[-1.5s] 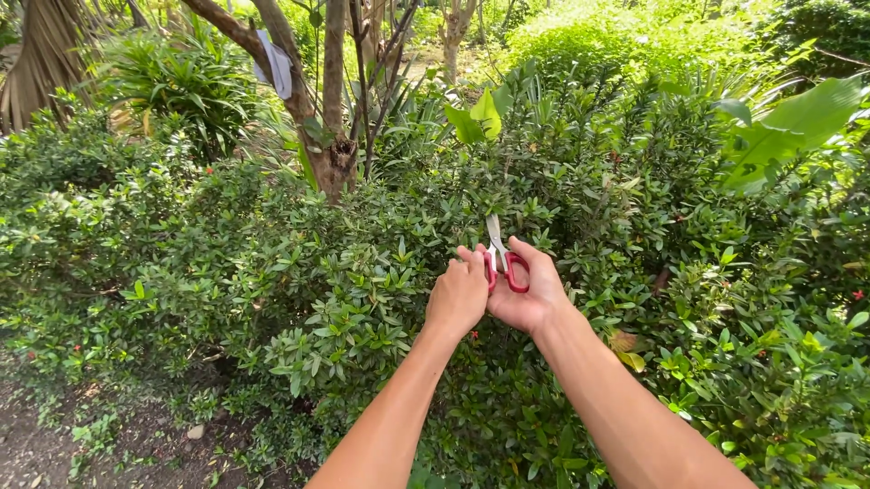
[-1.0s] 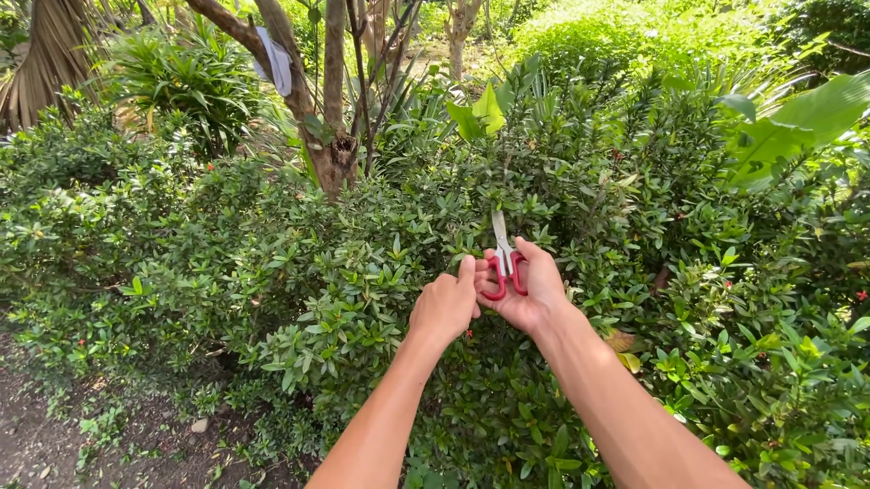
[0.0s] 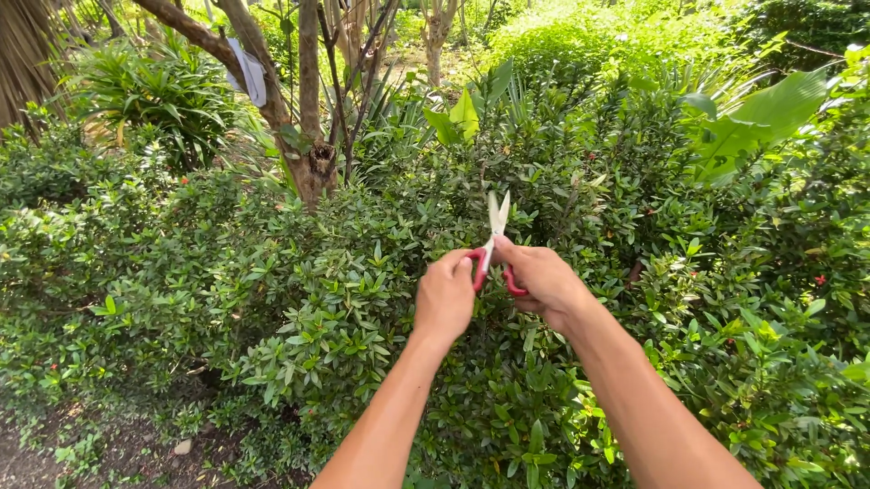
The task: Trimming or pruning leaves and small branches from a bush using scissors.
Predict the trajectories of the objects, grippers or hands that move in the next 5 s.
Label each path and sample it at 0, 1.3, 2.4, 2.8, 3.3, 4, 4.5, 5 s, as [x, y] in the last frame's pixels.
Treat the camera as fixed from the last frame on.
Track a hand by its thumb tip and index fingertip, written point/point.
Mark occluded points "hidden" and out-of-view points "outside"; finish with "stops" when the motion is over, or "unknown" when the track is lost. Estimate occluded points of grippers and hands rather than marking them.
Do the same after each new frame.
red-handled scissors: [495, 246] [488, 247] [522, 256] [524, 255] [533, 249] stops
left hand: [464, 258]/[476, 259] [467, 246]/[439, 236] [490, 262]/[505, 264] [483, 262]/[500, 264] [501, 247]/[513, 253] [516, 243]/[475, 229] [516, 253]/[490, 237] [507, 247]/[521, 253]
right hand: [504, 237]/[496, 268] [495, 228]/[468, 238] [541, 256]/[529, 275] [550, 257]/[536, 272] [559, 240]/[546, 236] [551, 224]/[532, 239] [555, 234]/[534, 243] [541, 233]/[534, 262]

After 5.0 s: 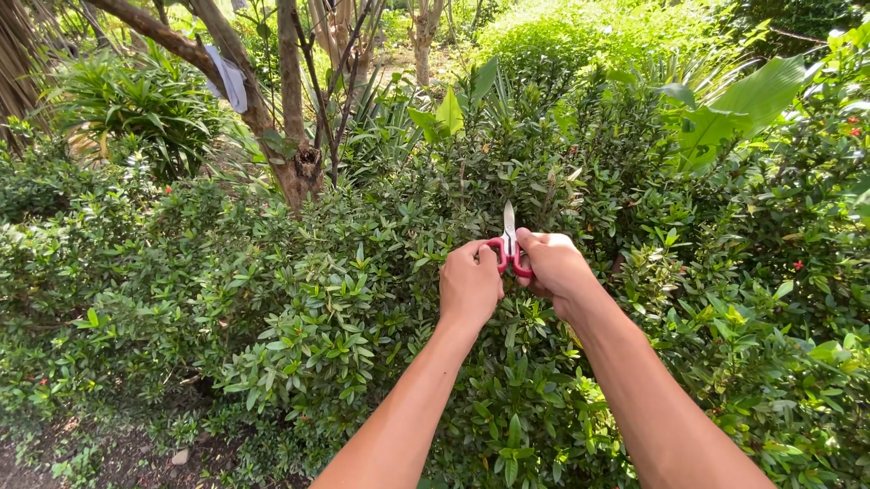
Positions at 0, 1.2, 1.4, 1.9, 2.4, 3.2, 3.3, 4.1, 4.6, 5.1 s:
red-handled scissors: [510, 244] [519, 220] [519, 219] [513, 214] [543, 230] [511, 307] [500, 304] [500, 310] [501, 318] [473, 297]
left hand: [486, 246]/[501, 251] [501, 221]/[466, 205] [510, 225]/[472, 205] [494, 228]/[474, 210] [514, 242]/[527, 228] [466, 318]/[488, 313] [464, 323]/[481, 313] [456, 313]/[443, 286] [467, 324]/[457, 299] [435, 303]/[434, 269]
right hand: [520, 230]/[514, 259] [538, 201]/[526, 217] [536, 205]/[522, 218] [521, 197]/[486, 214] [563, 246]/[550, 261] [564, 304]/[544, 314] [535, 301]/[520, 313] [510, 297]/[481, 301] [508, 301]/[490, 312] [474, 291]/[446, 289]

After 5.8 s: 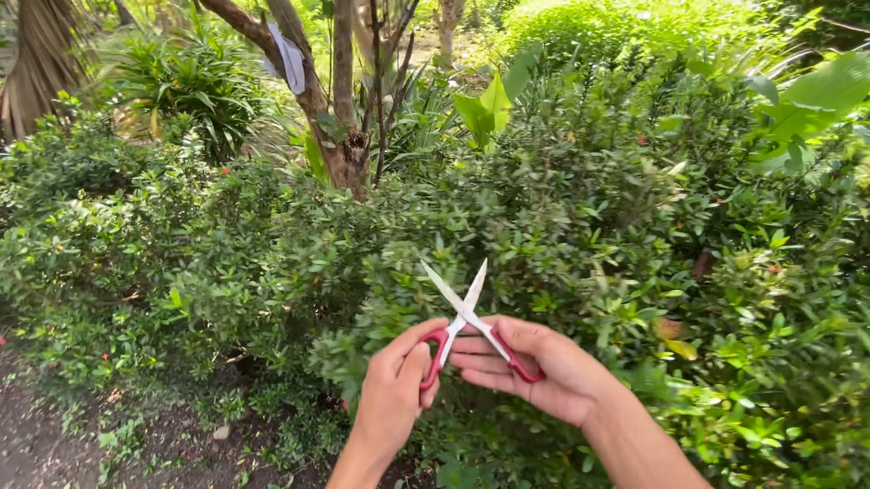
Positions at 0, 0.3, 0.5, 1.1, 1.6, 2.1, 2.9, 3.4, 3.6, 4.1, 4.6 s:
red-handled scissors: [466, 321] [429, 334] [410, 332] [419, 337] [415, 342] [403, 336] [383, 389] [373, 375] [371, 379] [376, 383] [368, 365]
left hand: [426, 346]/[447, 328] [398, 352]/[419, 338] [379, 347]/[402, 330] [397, 351]/[366, 315] [405, 367]/[376, 320] [380, 363]/[371, 320] [337, 417]/[364, 402] [345, 394]/[331, 360] [342, 395]/[311, 364] [351, 407]/[325, 366] [340, 393]/[333, 343]
right hand: [502, 317]/[466, 326] [454, 336]/[427, 338] [433, 331]/[411, 337] [430, 326]/[392, 332] [429, 332]/[401, 343] [414, 329]/[379, 349] [415, 389]/[387, 402] [389, 351]/[338, 371] [377, 360]/[348, 380] [379, 370]/[360, 393] [374, 370]/[343, 385]

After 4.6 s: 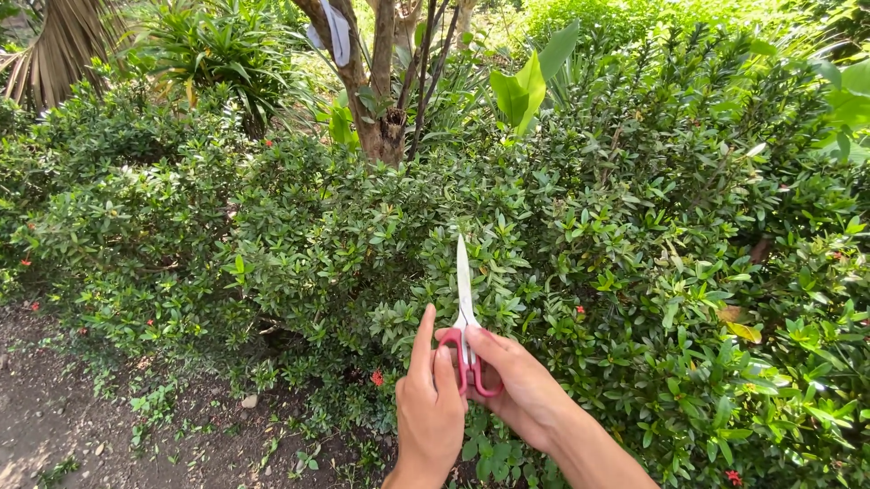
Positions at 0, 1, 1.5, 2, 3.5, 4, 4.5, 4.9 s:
red-handled scissors: [466, 325] [478, 283] [481, 291] [484, 295] [477, 303] [480, 300] [484, 302] [476, 282]
left hand: [442, 350]/[428, 303] [447, 298]/[458, 280] [487, 317]/[434, 278] [486, 327]/[446, 294] [460, 341]/[429, 289] [466, 338]/[422, 281] [476, 337]/[446, 280] [450, 307]/[458, 287]
right hand: [474, 330]/[441, 343] [503, 272]/[478, 289] [498, 277]/[457, 298] [492, 286]/[470, 303] [490, 282]/[452, 302] [480, 279]/[468, 304] [492, 288]/[461, 298] [490, 283]/[462, 290]

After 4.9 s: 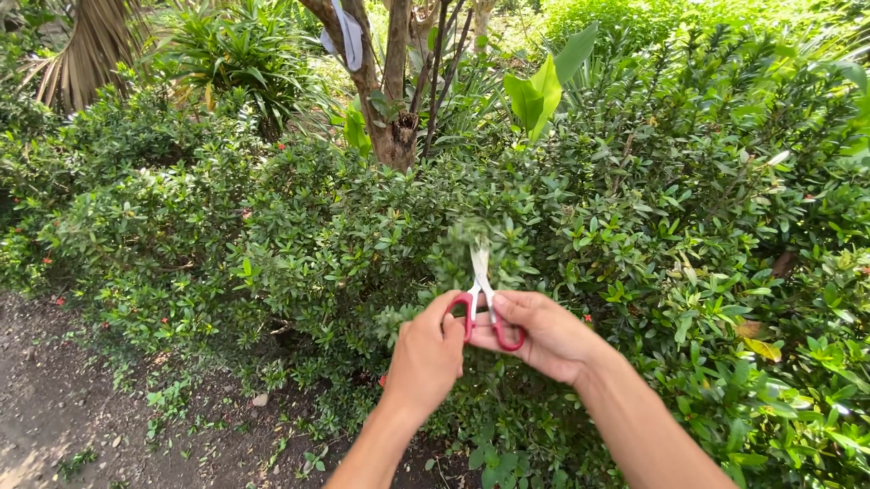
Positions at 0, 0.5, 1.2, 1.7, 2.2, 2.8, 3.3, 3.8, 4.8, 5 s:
red-handled scissors: [481, 292] [473, 267] [474, 273] [506, 269] [497, 272] [517, 296] [503, 293] [508, 306] [522, 311] [518, 294]
left hand: [455, 317]/[464, 296] [438, 285]/[451, 273] [447, 294]/[418, 255] [480, 299]/[449, 267] [481, 309]/[479, 326] [502, 328]/[512, 351] [482, 326]/[499, 350] [499, 342]/[516, 367] [532, 354]/[539, 384] [522, 334]/[538, 358]
right hand: [496, 293]/[468, 299] [490, 252]/[447, 275] [477, 258]/[464, 271] [511, 259]/[493, 273] [512, 270]/[466, 267] [539, 287]/[499, 314] [513, 281]/[482, 302] [518, 286]/[494, 313] [519, 298]/[510, 319] [517, 281]/[515, 300]

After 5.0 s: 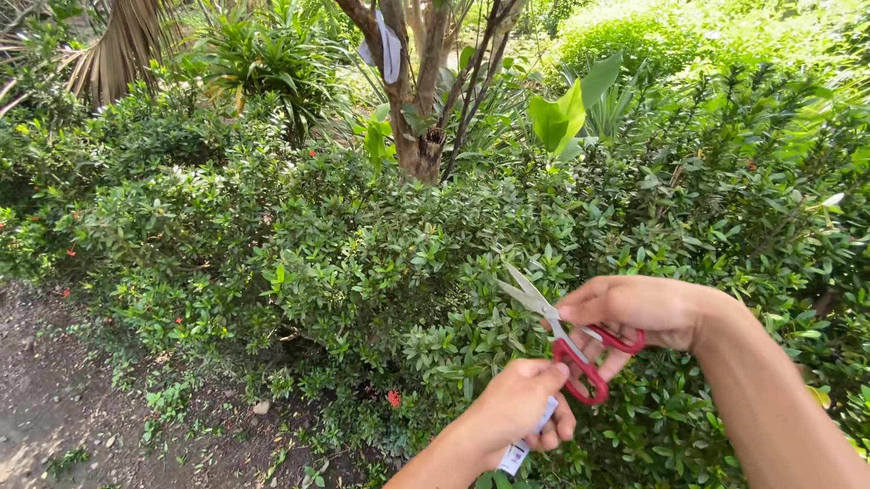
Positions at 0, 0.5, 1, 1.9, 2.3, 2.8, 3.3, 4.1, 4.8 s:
red-handled scissors: [559, 325] [512, 298] [503, 298] [545, 309] [572, 335] [533, 314] [526, 296] [537, 314] [670, 368]
left hand: [560, 366]/[575, 393] [488, 320]/[508, 346] [470, 313]/[490, 341] [521, 335]/[534, 365] [525, 361]/[532, 394] [495, 323]/[510, 357] [498, 309]/[513, 344] [519, 334]/[519, 362] [634, 368]/[641, 403]
right hand: [561, 311]/[555, 330] [519, 289]/[489, 305] [507, 285]/[488, 297] [567, 312]/[521, 328] [619, 338]/[559, 344] [566, 311]/[539, 315] [559, 279]/[492, 302] [547, 299]/[520, 310] [692, 355]/[635, 345]

